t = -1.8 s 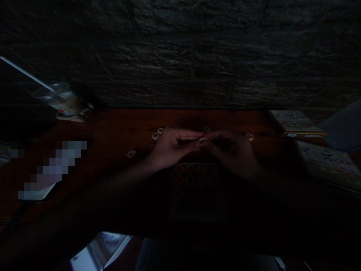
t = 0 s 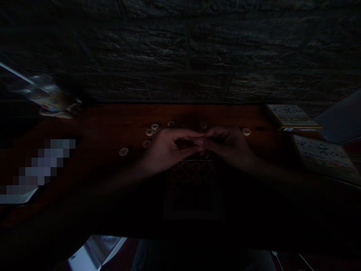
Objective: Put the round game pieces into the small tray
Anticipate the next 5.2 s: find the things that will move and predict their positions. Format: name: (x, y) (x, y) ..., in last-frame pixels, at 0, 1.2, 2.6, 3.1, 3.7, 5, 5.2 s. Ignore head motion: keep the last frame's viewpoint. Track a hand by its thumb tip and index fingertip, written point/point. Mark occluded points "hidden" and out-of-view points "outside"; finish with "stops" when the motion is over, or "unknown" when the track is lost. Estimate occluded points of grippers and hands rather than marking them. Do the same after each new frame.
round wooden game piece with black character: (199, 142) (200, 135) (200, 135) (200, 133) (201, 137) (186, 189) (186, 190)
left hand: (205, 149)/(208, 138) (204, 136)/(200, 134) (203, 135)/(206, 134) (201, 133)/(202, 131) (204, 137)/(206, 134) (194, 133)/(193, 139) (195, 133)/(193, 140)
right hand: (196, 144)/(199, 145) (197, 143)/(196, 132) (199, 144)/(196, 134) (201, 141)/(198, 129) (199, 145)/(196, 132) (192, 193)/(179, 199) (194, 196)/(177, 203)

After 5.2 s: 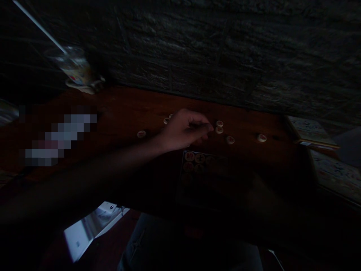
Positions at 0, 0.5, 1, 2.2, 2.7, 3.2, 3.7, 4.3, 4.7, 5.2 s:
round wooden game piece with black character: hidden hidden (203, 126) (201, 128) (213, 135) (220, 136) (223, 140) (224, 142) (222, 136) (221, 134)
left hand: (216, 128)/(212, 135) (216, 129)/(212, 135) (204, 112)/(204, 118) (202, 131)/(208, 127) (223, 135)/(220, 132) (225, 146)/(227, 134) (222, 149)/(230, 139) (230, 145)/(232, 137) (230, 136)/(224, 133) (232, 140)/(218, 138)
right hand: (206, 187)/(190, 190) (200, 188)/(190, 192) (216, 154)/(218, 161) (223, 133)/(217, 131) (219, 138)/(216, 139) (221, 141)/(220, 145) (219, 143)/(217, 149) (224, 138)/(221, 152) (218, 143)/(218, 142) (218, 143)/(217, 134)

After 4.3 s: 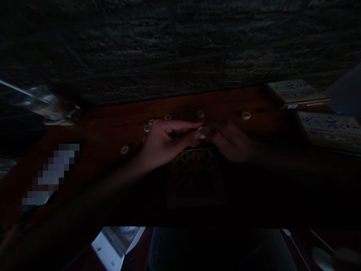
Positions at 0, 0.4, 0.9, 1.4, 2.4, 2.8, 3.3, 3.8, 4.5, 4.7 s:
round wooden game piece with black character: (201, 133) (198, 128) (197, 127) (196, 126) (198, 129) (195, 127) (197, 129) (197, 129) (188, 177) (190, 177)
left hand: (205, 136)/(207, 126) (202, 127)/(199, 124) (204, 131)/(196, 131) (197, 126)/(195, 121) (204, 136)/(198, 129) (199, 130)/(196, 123) (204, 132)/(206, 128) (199, 129)/(199, 126) (183, 114)/(188, 124) (184, 115)/(188, 125)
right hand: (198, 130)/(203, 143) (196, 137)/(197, 135) (196, 136)/(192, 127) (198, 136)/(190, 123) (196, 134)/(192, 128) (197, 130)/(191, 121) (196, 138)/(190, 124) (198, 138)/(189, 125) (193, 176)/(186, 174) (192, 178)/(185, 178)

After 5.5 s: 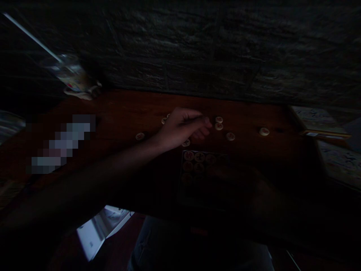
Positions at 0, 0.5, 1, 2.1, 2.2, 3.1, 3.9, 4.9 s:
round wooden game piece with red character: hidden hidden (186, 122) (191, 121) (196, 120) (220, 131) (225, 134) (225, 134)
left hand: (210, 118)/(211, 128) (202, 105)/(201, 116) (184, 101)/(185, 110) (190, 126)/(188, 124) (194, 127)/(195, 123) (219, 139)/(220, 130) (221, 141)/(233, 131) (224, 144)/(231, 134)
right hand: (204, 188)/(192, 190) (223, 150)/(214, 149) (242, 115)/(233, 117) (244, 112)/(237, 118) (243, 112)/(236, 121) (218, 137)/(215, 136) (218, 135)/(217, 137) (219, 136)/(219, 140)

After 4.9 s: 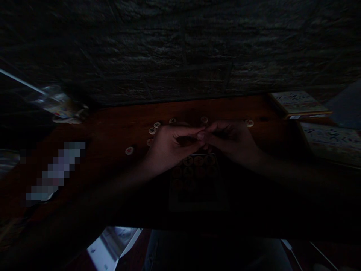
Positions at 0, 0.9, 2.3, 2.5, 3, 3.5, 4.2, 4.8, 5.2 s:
round wooden game piece with red character: (201, 135) (199, 133) (201, 133) (200, 129) (203, 130) (202, 132) (198, 134) (201, 130) (201, 127)
left hand: (207, 144)/(211, 133) (204, 141)/(206, 128) (203, 135)/(206, 125) (202, 132)/(203, 123) (203, 134)/(202, 126) (205, 137)/(204, 130) (207, 144)/(200, 132) (202, 138)/(200, 126) (202, 135)/(200, 124)
right hand: (197, 138)/(202, 141) (199, 139)/(198, 138) (201, 131)/(198, 136) (201, 129)/(197, 132) (199, 142)/(198, 131) (200, 146)/(199, 132) (198, 145)/(200, 128) (201, 137)/(201, 127) (200, 135)/(198, 125)

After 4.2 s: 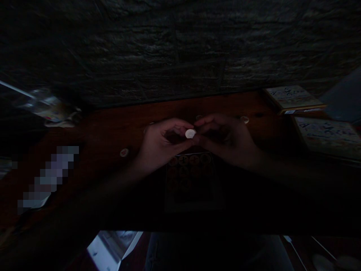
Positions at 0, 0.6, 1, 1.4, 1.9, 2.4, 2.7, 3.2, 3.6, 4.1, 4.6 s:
round wooden game piece with red character: (191, 133) (193, 129) (194, 126) (193, 128) (192, 129) (193, 132) (192, 132) (193, 134) (195, 134) hidden hidden
left hand: (201, 143)/(194, 131) (196, 137)/(194, 125) (196, 133)/(194, 122) (197, 135)/(195, 124) (194, 126)/(192, 125) (198, 131)/(197, 129) (195, 125)/(198, 132) (196, 125)/(196, 138) (179, 112)/(189, 125) (179, 112)/(188, 128) (179, 113)/(187, 128)
right hand: (192, 145)/(194, 127) (194, 136)/(194, 126) (193, 134)/(191, 124) (194, 129)/(191, 126) (194, 133)/(191, 126) (195, 138)/(188, 128) (195, 142)/(188, 128) (193, 144)/(191, 132) (196, 144)/(193, 134) (210, 179)/(194, 184) (209, 183)/(201, 194)

